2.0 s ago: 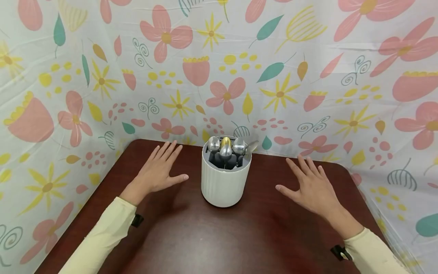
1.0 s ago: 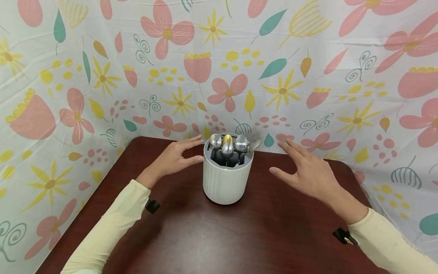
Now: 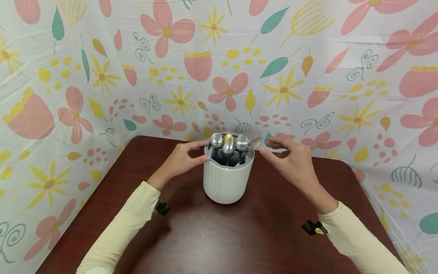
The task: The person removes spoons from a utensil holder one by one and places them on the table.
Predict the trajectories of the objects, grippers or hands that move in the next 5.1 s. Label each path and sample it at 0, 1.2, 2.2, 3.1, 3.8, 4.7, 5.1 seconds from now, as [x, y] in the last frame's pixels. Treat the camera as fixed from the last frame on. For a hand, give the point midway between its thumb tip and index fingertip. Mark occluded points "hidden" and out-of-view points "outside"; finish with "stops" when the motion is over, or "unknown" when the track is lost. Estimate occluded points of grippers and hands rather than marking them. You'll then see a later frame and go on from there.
white-handled spoon: [255, 145] [252, 145] [252, 140] [257, 121] [286, 121] [279, 148] [274, 158]
right hand: [271, 145] [263, 144] [264, 137] [284, 97] [312, 96] [300, 127] [293, 137]

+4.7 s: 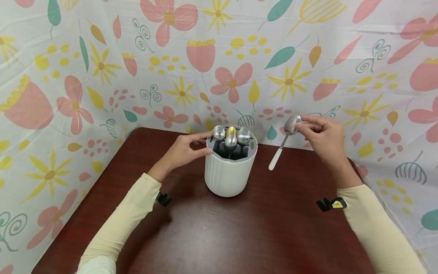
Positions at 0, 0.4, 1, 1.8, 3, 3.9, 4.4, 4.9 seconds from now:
white-handled spoon: [283, 142] [278, 153] [272, 167] [266, 176] [263, 178] [259, 181] stops
right hand: [305, 121] [297, 132] [289, 145] [279, 154] [275, 159] [270, 162] [269, 163] [268, 165]

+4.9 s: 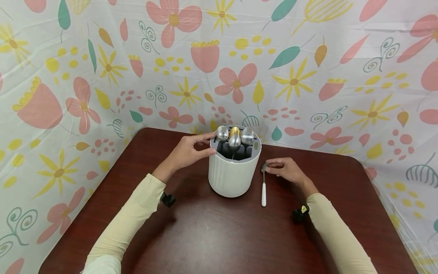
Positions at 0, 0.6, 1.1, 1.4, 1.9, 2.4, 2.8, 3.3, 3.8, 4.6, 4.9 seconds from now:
right hand: [273, 166] [281, 165] [289, 148] [288, 142] [277, 136] [268, 132] [262, 134] [258, 137] stops

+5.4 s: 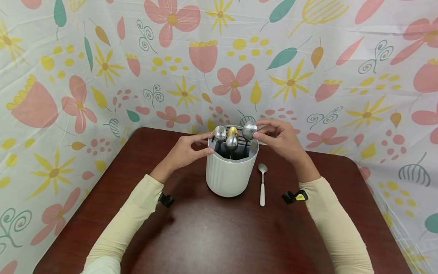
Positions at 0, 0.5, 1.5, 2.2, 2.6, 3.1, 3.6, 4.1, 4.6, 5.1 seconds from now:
all-silver spoon: [249, 133] [252, 127] [272, 120] [290, 139] [290, 150] [285, 164] [281, 174] [280, 179] [278, 180] [276, 181]
right hand: [263, 131] [269, 118] [292, 102] [309, 122] [308, 133] [301, 147] [295, 157] [293, 162] [290, 163] [288, 163]

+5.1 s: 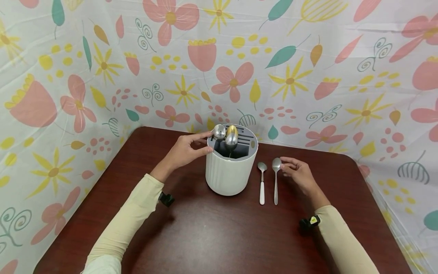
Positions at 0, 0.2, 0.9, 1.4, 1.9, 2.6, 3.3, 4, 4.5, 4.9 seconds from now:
right hand: [287, 162] [287, 162] [286, 165] [285, 166] [288, 169] [292, 152] [281, 132] [258, 122] [246, 124] [242, 126]

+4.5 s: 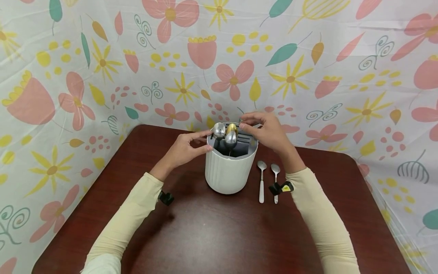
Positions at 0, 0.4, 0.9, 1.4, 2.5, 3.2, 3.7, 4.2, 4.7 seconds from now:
ornate gold spoon: [232, 127] [232, 127] [232, 127] [232, 128] [236, 126] [239, 126] [244, 120] [252, 113] [267, 112]
right hand: [246, 123] [242, 125] [241, 127] [241, 128] [247, 122] [252, 112] [260, 101] [271, 89] [289, 87]

